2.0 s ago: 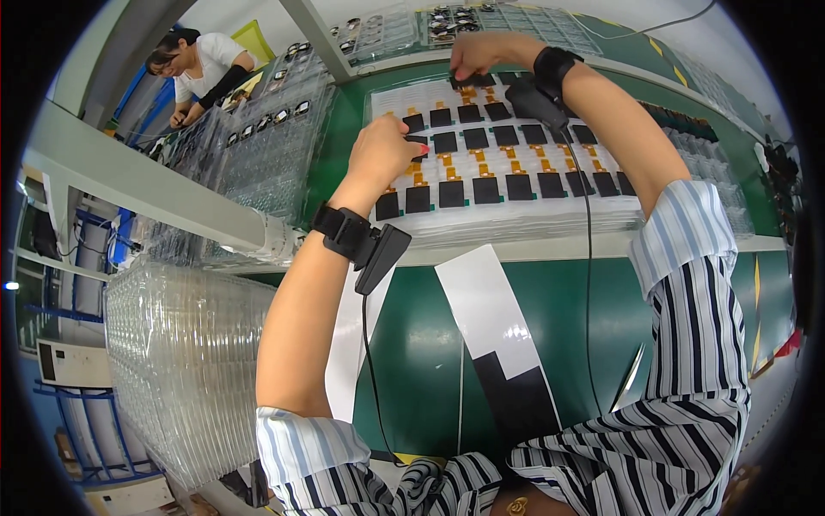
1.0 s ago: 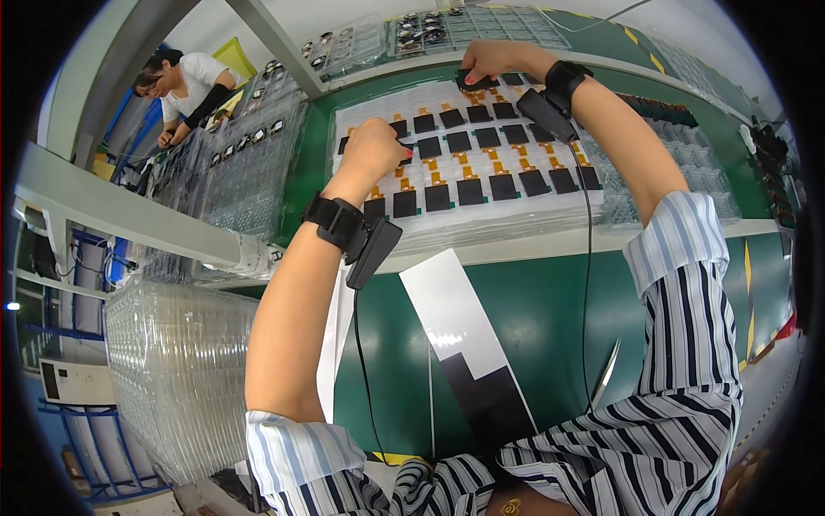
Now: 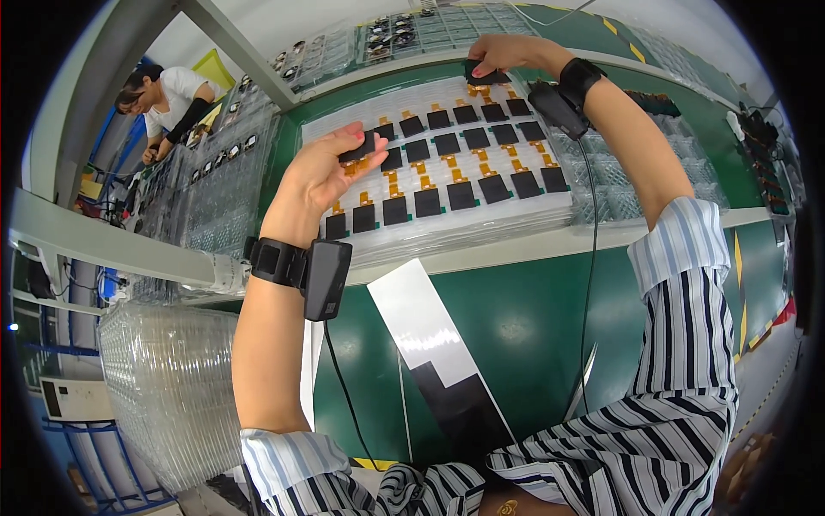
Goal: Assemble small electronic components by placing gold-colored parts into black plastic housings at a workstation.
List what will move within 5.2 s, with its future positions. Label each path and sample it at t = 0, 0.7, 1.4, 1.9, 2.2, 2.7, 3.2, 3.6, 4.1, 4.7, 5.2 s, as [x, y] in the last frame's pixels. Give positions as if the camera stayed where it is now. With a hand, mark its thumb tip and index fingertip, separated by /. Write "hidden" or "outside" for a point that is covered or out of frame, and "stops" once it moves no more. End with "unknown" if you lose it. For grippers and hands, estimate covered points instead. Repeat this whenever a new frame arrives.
stack of black modules with gold flex cables: [358, 147] [375, 156] [380, 146] [359, 151] [378, 157] [391, 157] [404, 197] [429, 219] [481, 251] [521, 307] [535, 318]
left hand: [359, 132]/[364, 124] [382, 142]/[381, 136] [385, 140]/[377, 129] [358, 133]/[361, 129] [369, 129]/[385, 128] [370, 127]/[405, 127] [376, 157]/[413, 164] [403, 177]/[434, 189] [447, 202]/[494, 217] [519, 251]/[529, 264] [547, 339]/[505, 257]
right hand: [472, 73]/[476, 70] [509, 66]/[504, 59] [420, 138]/[416, 132] [417, 145]/[409, 130] [401, 123]/[391, 117] [437, 130]/[432, 121] [480, 131]/[476, 125] [507, 124]/[506, 118] [539, 122]/[534, 111] [535, 301]/[526, 266] [538, 336]/[533, 291]

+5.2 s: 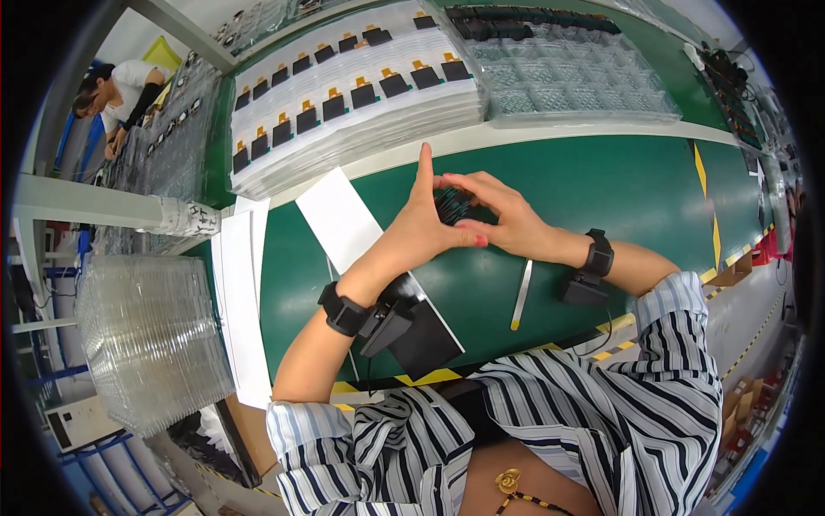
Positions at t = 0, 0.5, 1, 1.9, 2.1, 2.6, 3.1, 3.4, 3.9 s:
stack of black modules with gold flex cables: [459, 206] [461, 213] [458, 208] [464, 198] [463, 201] [462, 205] [369, 268] [285, 269] [277, 246]
metal tweezers: [522, 294] [506, 270] [498, 289] [513, 277] [509, 272] [512, 293] stops
left hand: [475, 226]/[421, 152] [458, 230]/[441, 152] [460, 224]/[438, 146] [462, 215]/[442, 144] [454, 213]/[436, 143] [459, 217]/[430, 142] [353, 242]/[374, 203] [276, 262]/[295, 241] [268, 253]/[280, 240]
right hand: [465, 225]/[450, 177] [478, 231]/[459, 189] [478, 224]/[455, 183] [468, 221]/[462, 162] [471, 220]/[457, 165] [477, 223]/[459, 186] [407, 238]/[366, 252] [298, 246]/[258, 239] [269, 244]/[277, 224]

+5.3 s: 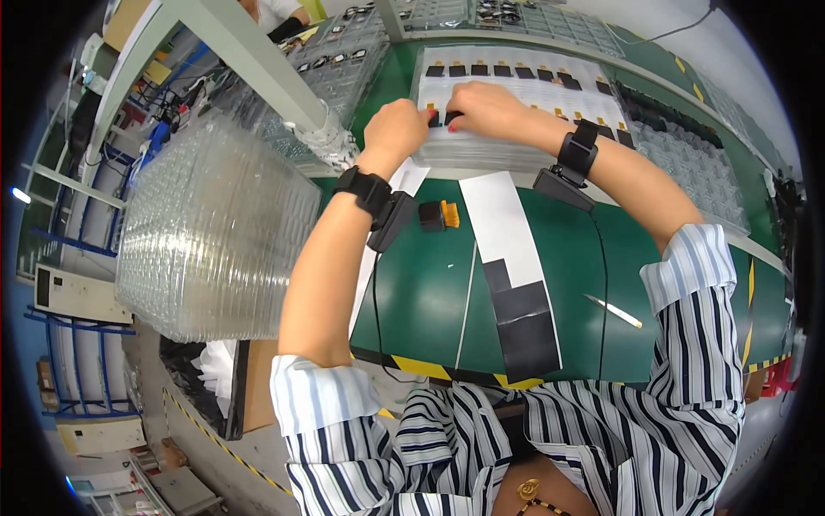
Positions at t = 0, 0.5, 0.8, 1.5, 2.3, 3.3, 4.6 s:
stack of black modules with gold flex cables: [432, 116] [431, 107] [406, 72] [439, 59] [468, 62] [574, 155] [578, 160]
left hand: [427, 115]/[412, 118] [434, 103]/[417, 108] [422, 64]/[411, 75] [445, 55]/[433, 62] [474, 54]/[473, 55] [558, 126]/[586, 141] [566, 126]/[588, 146]
right hand: [452, 117]/[461, 112] [481, 112]/[488, 107] [500, 115]/[503, 106] [529, 129]/[523, 112] [581, 132]/[574, 111] [591, 166]/[588, 140] [596, 86]/[596, 82]

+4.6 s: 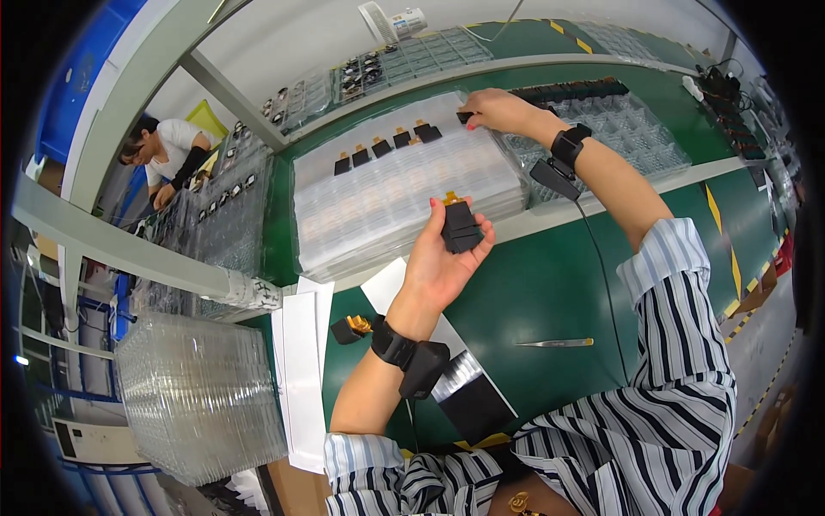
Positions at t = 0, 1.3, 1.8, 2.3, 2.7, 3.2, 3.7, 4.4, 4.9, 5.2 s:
stack of black modules with gold flex cables: [460, 224] [430, 204] [431, 208] [434, 211] [438, 208] [432, 211] [422, 227] [427, 246] [416, 269] [407, 279]
left hand: [432, 197]/[468, 202] [408, 187]/[427, 177] [419, 198]/[435, 184] [418, 201]/[436, 186] [435, 206]/[441, 185] [427, 203]/[432, 187] [426, 218]/[427, 195] [429, 235]/[432, 212] [416, 261]/[422, 235] [407, 273]/[416, 244]
right hand: [467, 116]/[467, 110] [460, 199]/[450, 182] [462, 218]/[446, 199] [467, 199]/[455, 179] [468, 202]/[455, 180] [434, 170]/[430, 154] [421, 123]/[430, 114] [405, 119]/[422, 118] [374, 127]/[394, 125] [369, 134]/[385, 129]

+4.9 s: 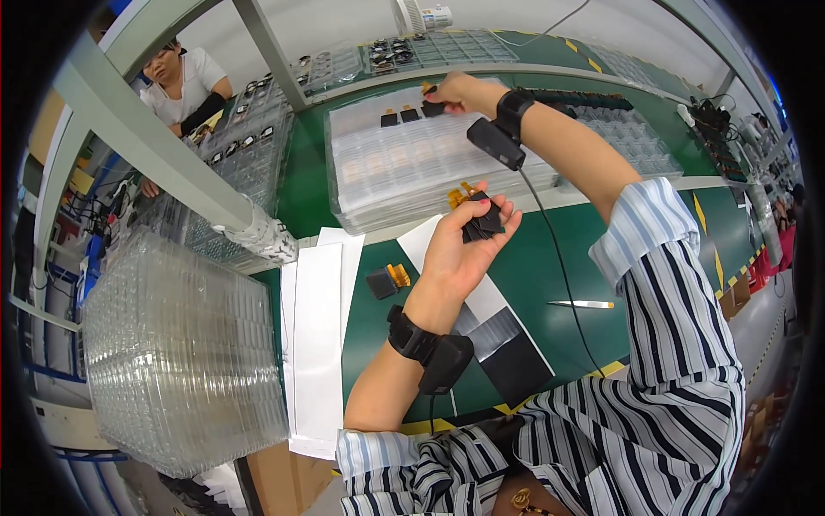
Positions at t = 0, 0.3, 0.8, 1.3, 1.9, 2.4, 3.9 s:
stack of black modules with gold flex cables: [480, 215] [472, 224] [457, 231] [431, 228] [486, 217] [545, 215] [549, 247]
left hand: [486, 204]/[485, 186] [479, 214]/[480, 192] [462, 219]/[463, 199] [407, 198]/[431, 197] [441, 199]/[477, 186] [515, 203]/[515, 188] [543, 264]/[531, 198]
right hand: [421, 96]/[438, 98] [414, 101]/[429, 100] [383, 105]/[398, 105] [378, 118]/[397, 113] [492, 214]/[483, 196] [549, 227]/[540, 189] [563, 260]/[558, 249]

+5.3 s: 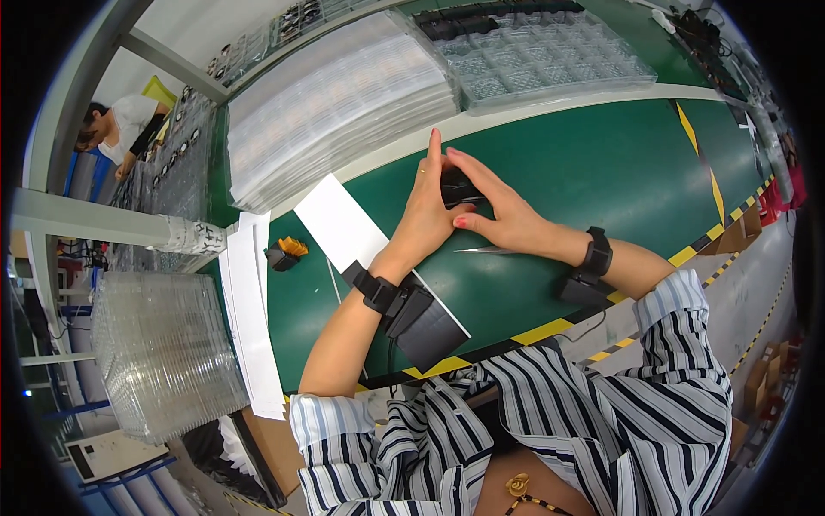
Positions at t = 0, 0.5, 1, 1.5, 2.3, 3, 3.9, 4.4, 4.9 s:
stack of black modules with gold flex cables: [459, 188] [462, 194] [451, 204] [445, 204] [445, 197] [437, 198] [440, 182] [434, 181] [438, 171]
metal tweezers: [490, 250] [490, 250] [490, 250] [490, 250] [490, 250] [505, 252] [507, 263] [501, 249] [501, 249]
left hand: [468, 206]/[433, 132] [462, 213]/[430, 139] [456, 218]/[426, 144] [452, 219]/[418, 145] [451, 214]/[411, 144] [448, 211]/[409, 144] [442, 201]/[421, 140] [435, 189]/[417, 138] [441, 190]/[428, 142]
right hand: [466, 208]/[452, 166] [472, 215]/[455, 172] [474, 173]/[457, 147] [452, 172]/[437, 160] [466, 197]/[460, 188] [457, 205]/[439, 164] [469, 195]/[432, 174] [451, 187]/[424, 155] [443, 186]/[432, 141]

